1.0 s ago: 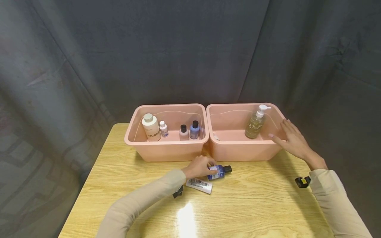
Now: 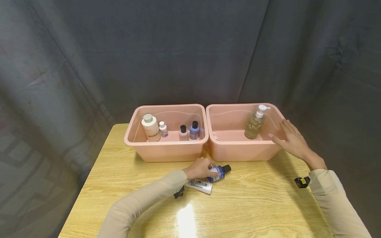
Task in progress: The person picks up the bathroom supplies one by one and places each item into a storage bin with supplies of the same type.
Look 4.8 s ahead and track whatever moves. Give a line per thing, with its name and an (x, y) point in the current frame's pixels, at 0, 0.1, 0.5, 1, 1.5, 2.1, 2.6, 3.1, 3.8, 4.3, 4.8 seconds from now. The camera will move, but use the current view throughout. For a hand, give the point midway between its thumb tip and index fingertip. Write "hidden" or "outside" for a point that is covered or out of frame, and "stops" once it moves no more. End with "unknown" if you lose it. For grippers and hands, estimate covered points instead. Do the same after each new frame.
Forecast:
dark blue bottle with black cap: (218, 173) (218, 173) (219, 173) (218, 171) (218, 171) (220, 166) (222, 163) (226, 164) (231, 159) (233, 151) (235, 145)
left hand: (220, 173) (220, 173) (221, 173) (220, 172) (220, 171) (223, 166) (226, 164) (231, 165) (235, 158) (235, 150) (235, 141)

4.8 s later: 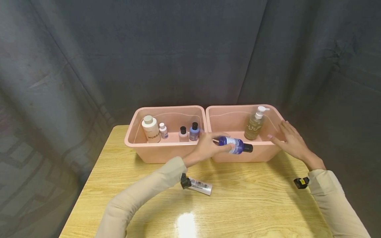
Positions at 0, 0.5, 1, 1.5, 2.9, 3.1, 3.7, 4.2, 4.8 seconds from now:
dark blue bottle with black cap: (234, 145) (234, 139) (232, 132) (230, 128) (228, 125) (227, 123) (223, 119) (224, 120) (225, 123)
left hand: (235, 142) (234, 135) (232, 128) (229, 124) (226, 119) (225, 118) (223, 115) (223, 116) (225, 118)

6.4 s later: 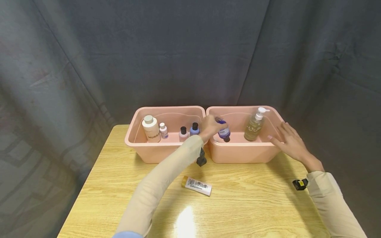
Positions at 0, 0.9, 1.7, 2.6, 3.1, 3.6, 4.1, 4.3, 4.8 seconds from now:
dark blue bottle with black cap: (224, 131) (244, 140) stops
left hand: (228, 122) (227, 121) (227, 120) (224, 119) (222, 120) (220, 121) (219, 122) (219, 123) (218, 125)

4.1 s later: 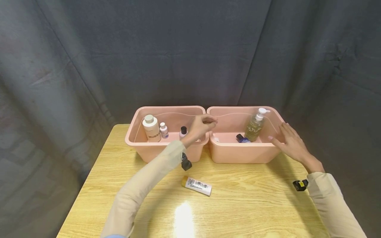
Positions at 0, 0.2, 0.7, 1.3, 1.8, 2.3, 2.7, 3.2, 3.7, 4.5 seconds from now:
left hand: (219, 122) (219, 123) (219, 126) (218, 131) (220, 140) (220, 150) (219, 162) (214, 166) (210, 170) (200, 173)

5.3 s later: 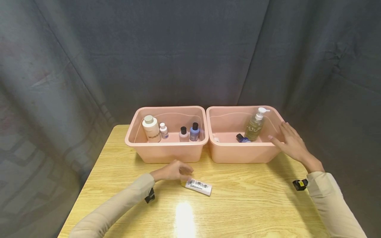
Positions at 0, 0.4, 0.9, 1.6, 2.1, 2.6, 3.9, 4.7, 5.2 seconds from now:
white tube with yellow cap: (197, 186) (197, 186) (197, 186) (197, 186) (197, 183) (199, 180) (206, 171) (215, 165) (219, 160)
left hand: (194, 178) (192, 182) (192, 183) (192, 184) (192, 182) (193, 178) (202, 168) (209, 161) (211, 155)

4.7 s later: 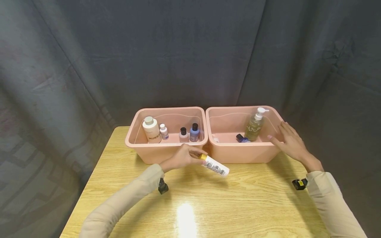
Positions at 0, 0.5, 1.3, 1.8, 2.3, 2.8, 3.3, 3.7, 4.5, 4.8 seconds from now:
white tube with yellow cap: (214, 165) (218, 160) (222, 153) (223, 149) (226, 145) (228, 140) (228, 137) (227, 133) (223, 128) (223, 127)
left hand: (209, 161) (210, 156) (214, 147) (215, 143) (219, 139) (220, 135) (219, 131) (218, 128) (215, 124) (215, 122)

